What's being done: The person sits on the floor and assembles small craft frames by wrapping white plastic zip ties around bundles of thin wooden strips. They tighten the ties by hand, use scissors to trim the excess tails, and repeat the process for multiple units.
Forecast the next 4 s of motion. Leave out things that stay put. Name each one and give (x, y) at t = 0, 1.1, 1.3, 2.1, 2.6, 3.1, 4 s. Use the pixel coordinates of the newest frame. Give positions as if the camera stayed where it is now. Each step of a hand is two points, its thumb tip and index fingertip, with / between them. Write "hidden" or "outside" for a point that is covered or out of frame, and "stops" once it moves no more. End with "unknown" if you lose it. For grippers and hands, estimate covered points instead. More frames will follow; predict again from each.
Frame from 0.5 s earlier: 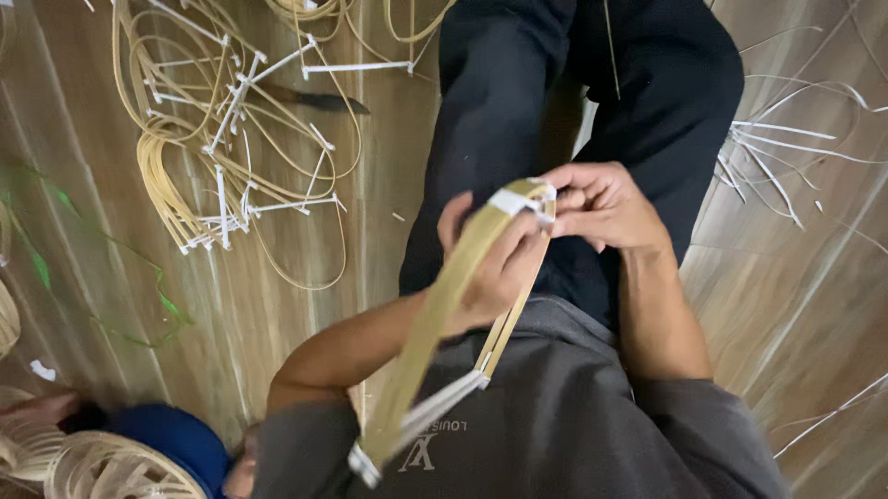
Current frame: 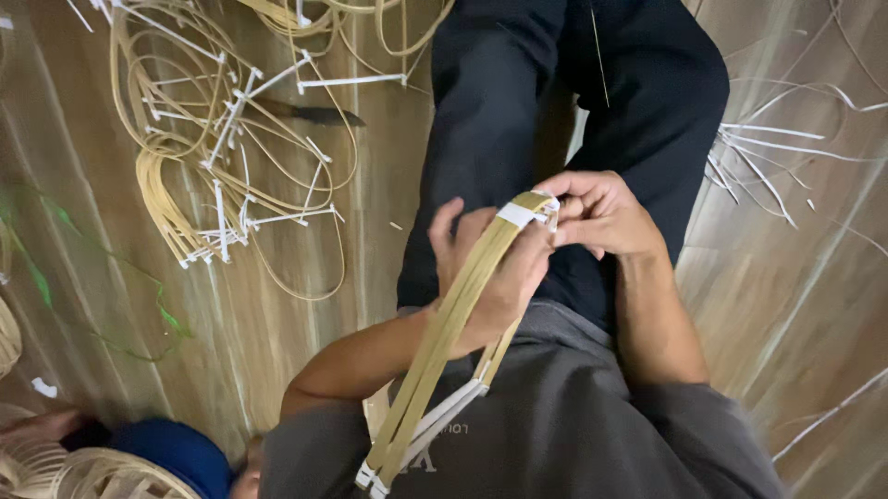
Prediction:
wooden strip frame with white ties: (465, 326) (546, 342) (517, 339) (503, 316) (185, 102) (296, 87) (344, 92)
left hand: (545, 239)/(543, 221) (514, 240)/(511, 236) (491, 232)/(491, 227) (491, 216)/(511, 220) (161, 123)/(187, 130) (217, 137)/(255, 166) (296, 130)/(295, 120)
right hand: (551, 233)/(533, 195) (532, 239)/(516, 190) (525, 236)/(506, 198) (515, 199)/(505, 140) (680, 239)/(675, 234) (595, 289)/(599, 287) (657, 270)/(683, 272)

